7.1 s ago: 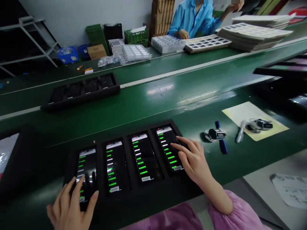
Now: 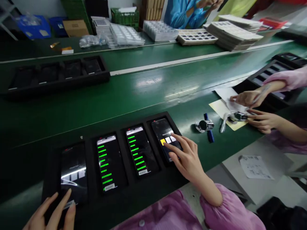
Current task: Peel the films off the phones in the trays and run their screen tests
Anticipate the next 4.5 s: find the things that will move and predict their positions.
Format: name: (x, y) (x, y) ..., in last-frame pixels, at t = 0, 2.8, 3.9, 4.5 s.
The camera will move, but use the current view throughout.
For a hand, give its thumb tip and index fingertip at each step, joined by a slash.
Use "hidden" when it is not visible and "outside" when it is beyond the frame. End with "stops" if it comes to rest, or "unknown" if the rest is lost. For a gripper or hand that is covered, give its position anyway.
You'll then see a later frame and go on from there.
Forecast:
right hand: (170, 151)/(164, 145) (147, 163)/(145, 155) (166, 153)/(159, 149) (182, 155)/(172, 146)

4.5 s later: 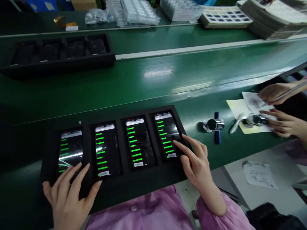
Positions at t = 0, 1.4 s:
left hand: (95, 177)/(88, 165) (63, 185)/(56, 174)

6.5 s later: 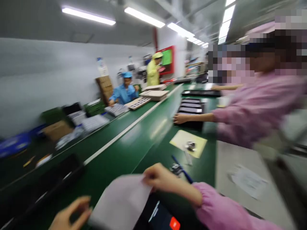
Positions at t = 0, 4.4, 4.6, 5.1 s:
black tray of four dark phones: (41, 190) (244, 132) (239, 136) hidden
white paper sheet: (120, 201) (293, 147) (295, 147) hidden
right hand: (142, 185)/(148, 185) (287, 145)/(266, 143) (281, 144)/(263, 144) unknown

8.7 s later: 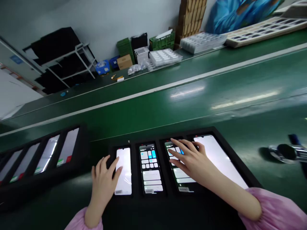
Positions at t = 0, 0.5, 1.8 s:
left hand: (119, 167)/(119, 158) (141, 163)/(142, 155) outside/(77, 218)
right hand: (171, 157)/(170, 151) (170, 158)/(169, 153) (92, 149)/(96, 142)

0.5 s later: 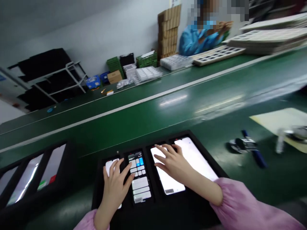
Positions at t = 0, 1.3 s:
left hand: (130, 172)/(132, 164) outside
right hand: (155, 162)/(155, 158) (81, 163)/(85, 155)

